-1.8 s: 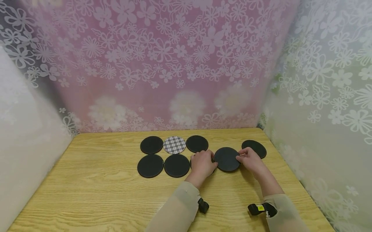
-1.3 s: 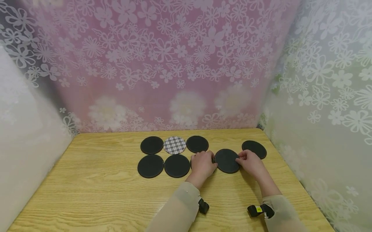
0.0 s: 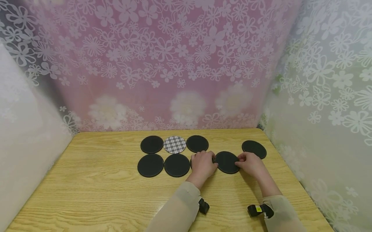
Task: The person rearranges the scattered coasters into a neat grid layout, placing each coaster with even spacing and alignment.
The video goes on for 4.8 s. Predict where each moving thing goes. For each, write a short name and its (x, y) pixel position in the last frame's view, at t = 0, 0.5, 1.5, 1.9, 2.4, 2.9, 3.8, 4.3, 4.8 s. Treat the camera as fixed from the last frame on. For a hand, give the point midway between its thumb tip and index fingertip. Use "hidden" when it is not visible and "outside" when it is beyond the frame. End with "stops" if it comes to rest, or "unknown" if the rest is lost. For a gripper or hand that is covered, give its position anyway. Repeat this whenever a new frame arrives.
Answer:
round black coaster: (254, 150) (254, 150) (254, 150) (254, 150) (254, 150) (254, 150) (254, 151) (258, 162) (258, 163)
left hand: (220, 161) (220, 161) (220, 160) (225, 151) (234, 148) (236, 147) (240, 151) (245, 159) (250, 166)
right hand: (241, 160) (241, 160) (245, 157) (254, 152) (266, 150) (269, 148) (267, 152) (271, 164) unknown

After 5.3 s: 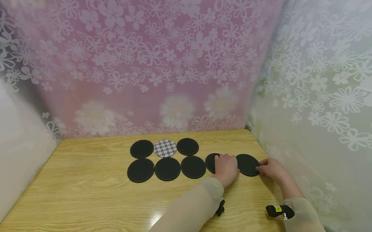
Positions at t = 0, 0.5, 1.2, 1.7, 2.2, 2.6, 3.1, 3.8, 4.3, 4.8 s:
round black coaster: (248, 165) (248, 164) (239, 157) (230, 150) (222, 146) (215, 144) (210, 142) stops
left hand: (240, 167) (241, 167) (234, 157) (224, 150) (216, 147) (210, 145) (206, 144) stops
right hand: (261, 165) (263, 162) (254, 155) (244, 149) (235, 144) (229, 141) (224, 140) (223, 141) (220, 144) (219, 146)

